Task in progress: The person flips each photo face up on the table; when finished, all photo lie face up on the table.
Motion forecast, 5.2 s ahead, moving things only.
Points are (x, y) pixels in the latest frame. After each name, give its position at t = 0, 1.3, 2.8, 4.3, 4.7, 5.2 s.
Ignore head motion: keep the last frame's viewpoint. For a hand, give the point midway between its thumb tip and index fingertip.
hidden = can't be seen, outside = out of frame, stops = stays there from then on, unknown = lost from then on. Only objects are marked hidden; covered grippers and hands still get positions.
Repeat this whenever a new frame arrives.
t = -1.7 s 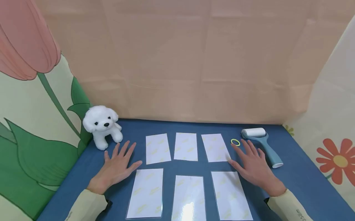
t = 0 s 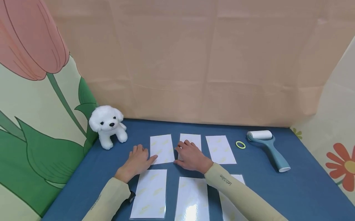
zebra photo: (162, 149) (162, 146) (182, 141) (176, 139) (174, 140) (167, 145)
left hand: (149, 156) (150, 146) (175, 147) (165, 147) (163, 149) (156, 156)
right hand: (173, 156) (168, 155) (187, 139) (184, 148) (182, 149) (175, 153)

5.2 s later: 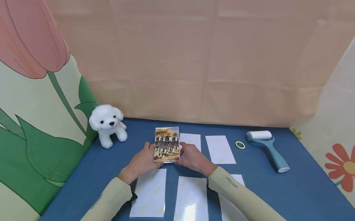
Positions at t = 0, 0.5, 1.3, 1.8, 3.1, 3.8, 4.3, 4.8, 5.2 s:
left hand: (156, 155) (152, 156) (149, 157) (150, 157) (174, 152) (176, 154) (178, 155) (178, 152) (182, 140)
right hand: (174, 152) (168, 156) (168, 157) (168, 156) (202, 153) (197, 155) (197, 155) (197, 155) (196, 150)

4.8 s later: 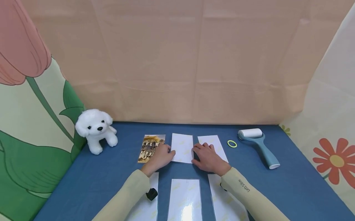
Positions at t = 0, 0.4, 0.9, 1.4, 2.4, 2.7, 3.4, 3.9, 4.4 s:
autumn fox photo: (182, 148) (185, 145) (193, 143) (198, 142) (194, 138) (191, 139) (187, 140) (186, 141) (183, 149)
left hand: (170, 154) (174, 141) (189, 140) (194, 147) (185, 146) (181, 146) (176, 148) (175, 150) (172, 157)
right hand: (189, 156) (188, 151) (191, 143) (197, 141) (202, 136) (199, 140) (196, 148) (194, 150) (190, 158)

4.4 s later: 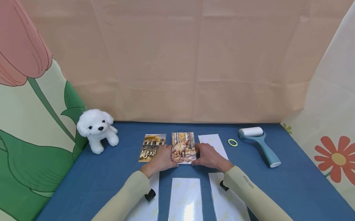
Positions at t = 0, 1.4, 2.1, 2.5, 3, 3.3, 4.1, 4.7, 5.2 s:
penguin photo: (213, 145) (213, 145) (213, 145) (213, 145) (213, 145) (213, 145) (213, 148) (217, 143) (225, 140)
left hand: (173, 156) (170, 163) (181, 152) (192, 154) (199, 160) (201, 161) (203, 161) (210, 140) (226, 140)
right hand: (191, 157) (188, 157) (191, 154) (201, 150) (217, 152) (223, 154) (221, 155) (219, 151) (224, 140)

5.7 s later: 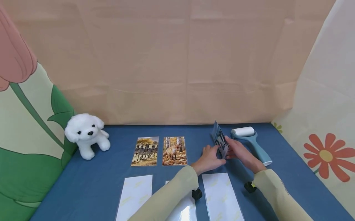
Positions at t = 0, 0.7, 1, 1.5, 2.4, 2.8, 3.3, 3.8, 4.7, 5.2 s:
penguin photo: (220, 140) (219, 136) (215, 136) (209, 138) (203, 148) stops
left hand: (220, 153) (216, 149) (208, 148) (199, 148) (194, 158) (194, 163) (195, 165) (194, 166) (180, 146) (162, 153)
right hand: (222, 139) (225, 133) (222, 134) (218, 141) (211, 156) (210, 157) (210, 157) (210, 157) (209, 152) (202, 157)

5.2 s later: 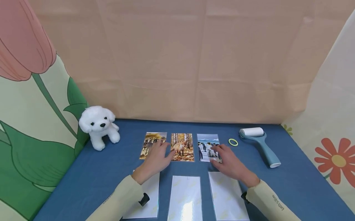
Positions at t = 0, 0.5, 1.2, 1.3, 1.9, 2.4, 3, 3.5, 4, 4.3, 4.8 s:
green forest photo: (145, 195) (145, 195) (145, 195) (145, 195) (145, 195) (145, 195) (142, 194) (149, 189) (161, 192) (166, 187) (168, 185)
left hand: (170, 148) (163, 161) (143, 175) (140, 177) (128, 191) (130, 194) (130, 189) (138, 172) (156, 179) (161, 183) (162, 184)
right hand: (209, 155) (199, 161) (179, 174) (176, 177) (159, 197) (155, 201) (155, 199) (152, 188) (162, 175) (167, 172) (173, 171)

